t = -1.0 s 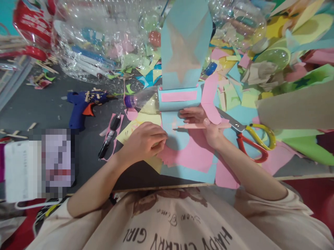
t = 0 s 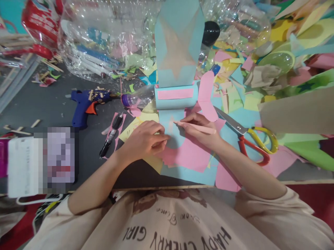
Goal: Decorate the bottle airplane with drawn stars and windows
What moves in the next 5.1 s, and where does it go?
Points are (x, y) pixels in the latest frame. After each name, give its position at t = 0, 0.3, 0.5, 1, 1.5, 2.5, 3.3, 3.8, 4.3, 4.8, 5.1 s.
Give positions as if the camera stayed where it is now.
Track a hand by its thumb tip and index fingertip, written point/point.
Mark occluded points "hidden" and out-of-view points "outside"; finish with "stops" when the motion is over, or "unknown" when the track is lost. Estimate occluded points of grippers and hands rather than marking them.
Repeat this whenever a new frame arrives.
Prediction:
pink marker pen: (196, 128) (195, 132) (195, 134) (198, 127) (196, 131) (196, 133) (199, 129) (198, 129) (199, 131) (200, 127) (202, 123)
bottle airplane with blue paper wings and pink tail: (176, 96) (176, 96) (176, 96) (176, 96) (176, 96) (175, 96) (176, 96) (175, 96) (175, 96) (176, 96) (175, 88)
left hand: (165, 139)/(168, 140) (165, 139)/(167, 141) (165, 139)/(168, 141) (165, 139)/(167, 141) (165, 139)/(167, 141) (166, 139)/(166, 142) (165, 139)/(166, 142) (165, 139)/(166, 142) (165, 139)/(166, 143) (165, 139)/(167, 141) (161, 133)/(166, 132)
right hand: (180, 124)/(181, 127) (180, 129)/(179, 133) (179, 134)/(180, 139) (181, 125)/(181, 128) (179, 129)/(181, 134) (180, 132)/(182, 138) (181, 125)/(183, 132) (182, 125)/(184, 132) (181, 128)/(183, 133) (184, 123)/(184, 129) (201, 118)/(184, 108)

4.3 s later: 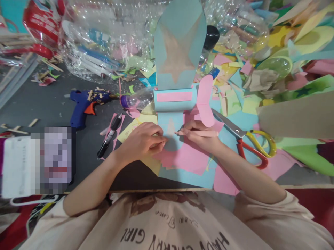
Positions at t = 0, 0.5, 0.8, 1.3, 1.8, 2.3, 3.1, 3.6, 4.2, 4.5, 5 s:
pink marker pen: (197, 133) (199, 130) (200, 126) (193, 132) (191, 136) (205, 127) (191, 136) (206, 129) (193, 135) (194, 134) (192, 137)
bottle airplane with blue paper wings and pink tail: (174, 99) (175, 98) (174, 91) stops
left hand: (163, 141)/(165, 145) (163, 141)/(165, 143) (160, 135)/(165, 134) stops
right hand: (180, 130)/(181, 136) (183, 125)/(183, 131) (200, 121)/(183, 111) (178, 130)/(179, 132) (175, 134)/(177, 139) (193, 122)/(190, 128) (176, 135)/(177, 138) (192, 121)/(192, 127) (179, 133)/(179, 136) (179, 131)/(179, 134) (176, 135)/(178, 141)

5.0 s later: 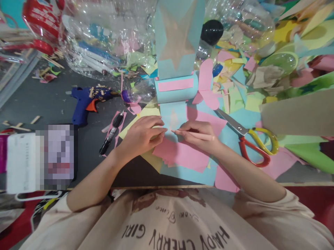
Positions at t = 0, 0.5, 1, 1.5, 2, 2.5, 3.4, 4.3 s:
pink marker pen: (194, 135) (192, 138) (195, 131) (195, 134) (196, 133) (196, 133) (200, 126) (200, 127)
left hand: (163, 132)/(166, 132) (162, 133)/(166, 132) (163, 133)/(166, 132) (163, 133)/(166, 132) (163, 133)/(166, 132) (162, 133)/(167, 132) (169, 139)/(174, 136) (169, 140)/(175, 137)
right hand: (178, 132)/(180, 138) (178, 138)/(178, 141) (180, 130)/(181, 134) (179, 131)/(182, 137) (179, 130)/(183, 136) (180, 130)/(185, 136) (182, 123)/(185, 128) (184, 123)/(186, 131)

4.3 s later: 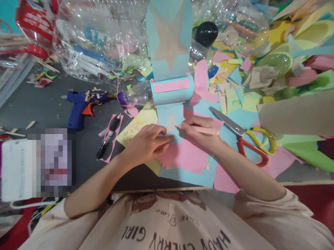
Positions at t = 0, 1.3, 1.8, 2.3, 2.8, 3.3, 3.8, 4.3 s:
pink marker pen: (197, 129) (202, 122) (198, 124) stops
right hand: (181, 125)/(184, 133) (186, 117)/(189, 123) (177, 119)/(186, 127) (173, 124)/(186, 130) (174, 124)/(188, 131) (175, 125)/(189, 132) stops

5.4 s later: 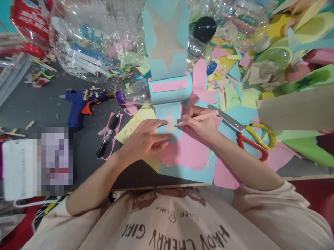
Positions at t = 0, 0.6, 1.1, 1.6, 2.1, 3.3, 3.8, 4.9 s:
pink marker pen: (197, 119) (196, 122) (198, 121) (197, 121) (199, 122) (198, 121) (199, 120) (205, 116)
right hand: (179, 117)/(188, 126) (178, 125)/(192, 129) (177, 119)/(185, 120) (176, 119)/(190, 126) (179, 122)/(192, 128) (179, 120)/(193, 126) (181, 120)/(194, 125) (185, 108)/(188, 121)

